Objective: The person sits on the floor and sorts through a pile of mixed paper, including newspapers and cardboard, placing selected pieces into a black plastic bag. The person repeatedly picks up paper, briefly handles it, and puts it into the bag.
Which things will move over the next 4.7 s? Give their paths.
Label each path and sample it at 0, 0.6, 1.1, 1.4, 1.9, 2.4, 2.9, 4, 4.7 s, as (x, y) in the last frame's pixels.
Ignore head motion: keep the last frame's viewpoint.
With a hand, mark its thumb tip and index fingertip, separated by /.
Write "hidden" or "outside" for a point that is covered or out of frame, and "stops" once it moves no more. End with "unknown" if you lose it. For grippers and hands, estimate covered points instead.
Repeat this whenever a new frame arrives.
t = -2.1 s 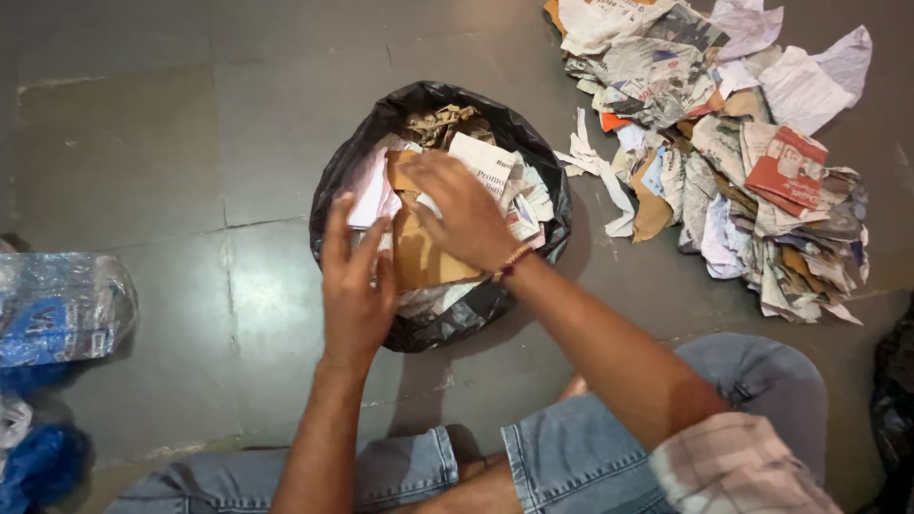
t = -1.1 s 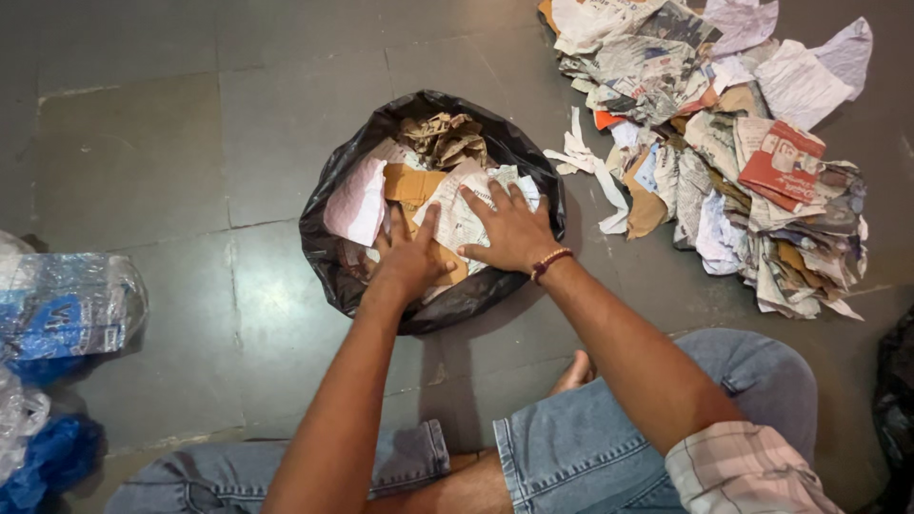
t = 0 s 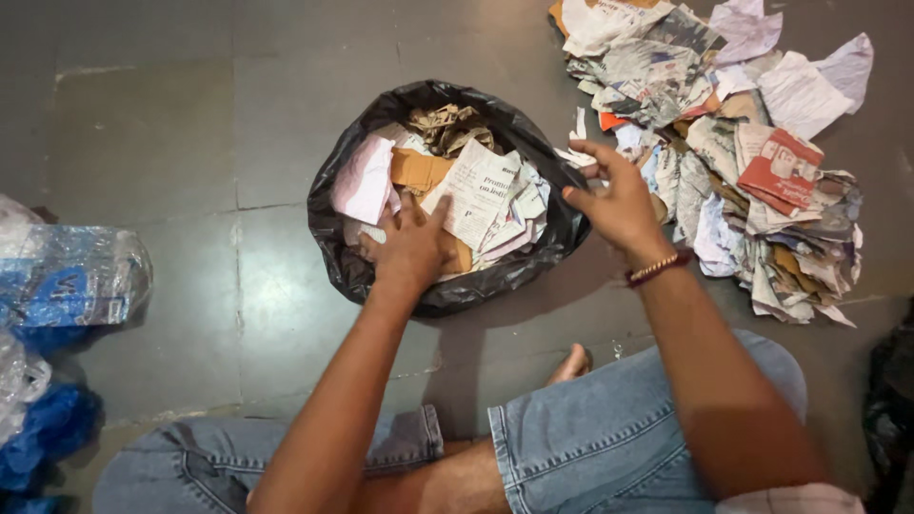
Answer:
red printed carton piece: (780, 170) (780, 170) (780, 170) (784, 152) (792, 161) (787, 84) (447, 192) (461, 245) (461, 245)
small folded newspaper piece: (751, 146) (751, 146) (751, 146) (751, 146) (751, 146) (751, 146) (751, 146) (770, 148) (773, 156)
left hand: (450, 250)/(448, 195) (317, 219)/(288, 184) (331, 228)/(327, 207) (353, 240)/(350, 216) (327, 249)/(324, 218) (338, 243)/(334, 219) (346, 243)/(344, 219) (353, 245)/(350, 219) (355, 241)/(352, 218)
right hand: (567, 196)/(570, 145) (573, 189)/(563, 158) (630, 176)/(633, 125) (731, 166)/(786, 136) (748, 177)/(767, 177) (818, 96)/(811, 76) (460, 251)/(448, 211) (715, 148)/(747, 109) (737, 191)/(770, 176)

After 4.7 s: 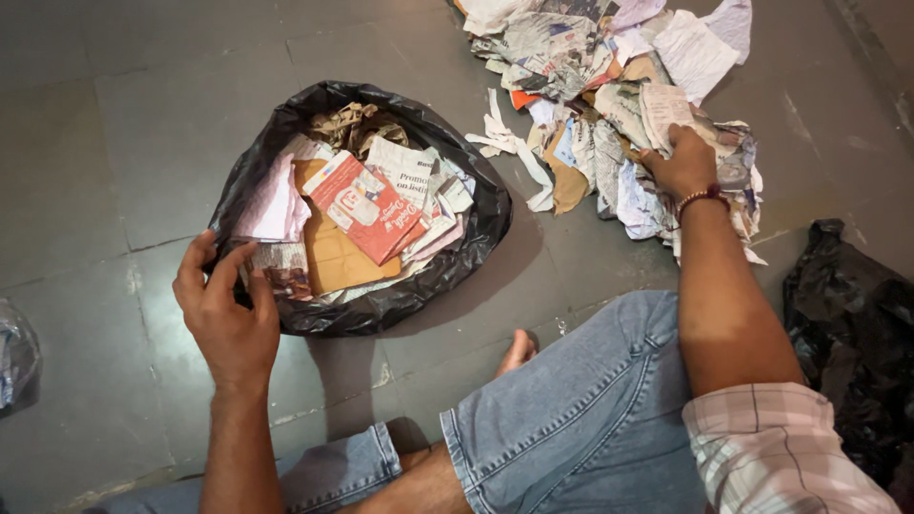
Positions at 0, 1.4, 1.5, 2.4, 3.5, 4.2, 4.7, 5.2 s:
small folded newspaper piece: (667, 117) (328, 209) (327, 206) (364, 187) (413, 165) (435, 199) stops
left hand: (258, 272)/(250, 247) (252, 273)/(247, 246) (249, 278)/(243, 247) (355, 296)/(359, 261) (357, 295)/(359, 258) (446, 234)/(443, 187) (457, 247)/(446, 192) (326, 259)/(311, 227)
right hand: (644, 154)/(670, 136) (380, 260)/(362, 205) (378, 266)/(357, 209) (397, 240)/(394, 204) (430, 218)/(417, 175) (485, 155)/(487, 148) (471, 168)/(470, 153) (487, 137)/(496, 108)

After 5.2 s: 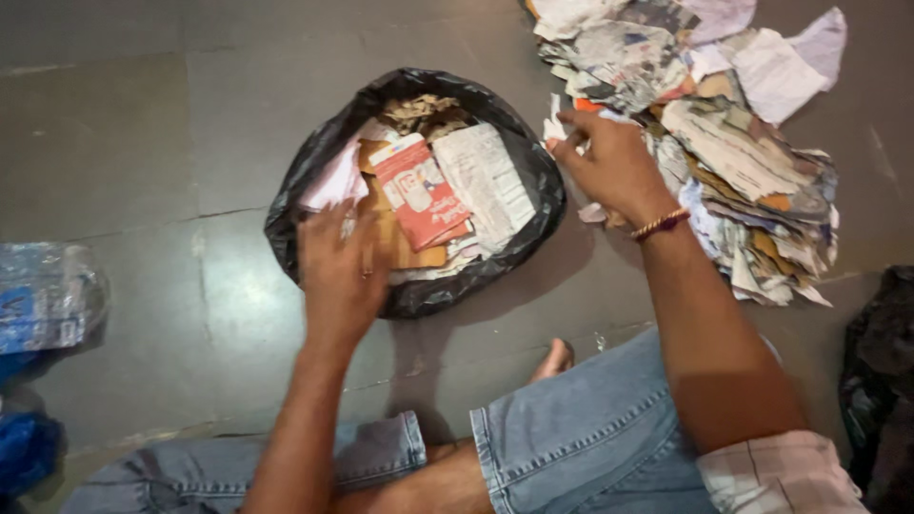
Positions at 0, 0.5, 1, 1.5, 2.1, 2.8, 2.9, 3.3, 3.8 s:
large torn newspaper piece: (734, 146) (724, 145) (732, 109) (438, 132) (396, 199) stops
small white paper piece: hidden hidden (727, 151) (727, 151) (727, 151) (727, 151) (723, 140) (733, 135) (730, 62)
left hand: (381, 247)/(371, 214) (314, 266)/(307, 235) (311, 262)/(307, 235) (311, 262)/(309, 234) (308, 263)/(306, 232) (312, 258)/(307, 234) stops
right hand: (554, 145)/(565, 116) (711, 170)/(746, 137) (764, 122)/(766, 114) (518, 159)/(499, 122) (369, 265)/(361, 208) (640, 152)/(646, 117) (686, 159)/(719, 115) (700, 172)/(718, 145) (759, 106)/(763, 67)

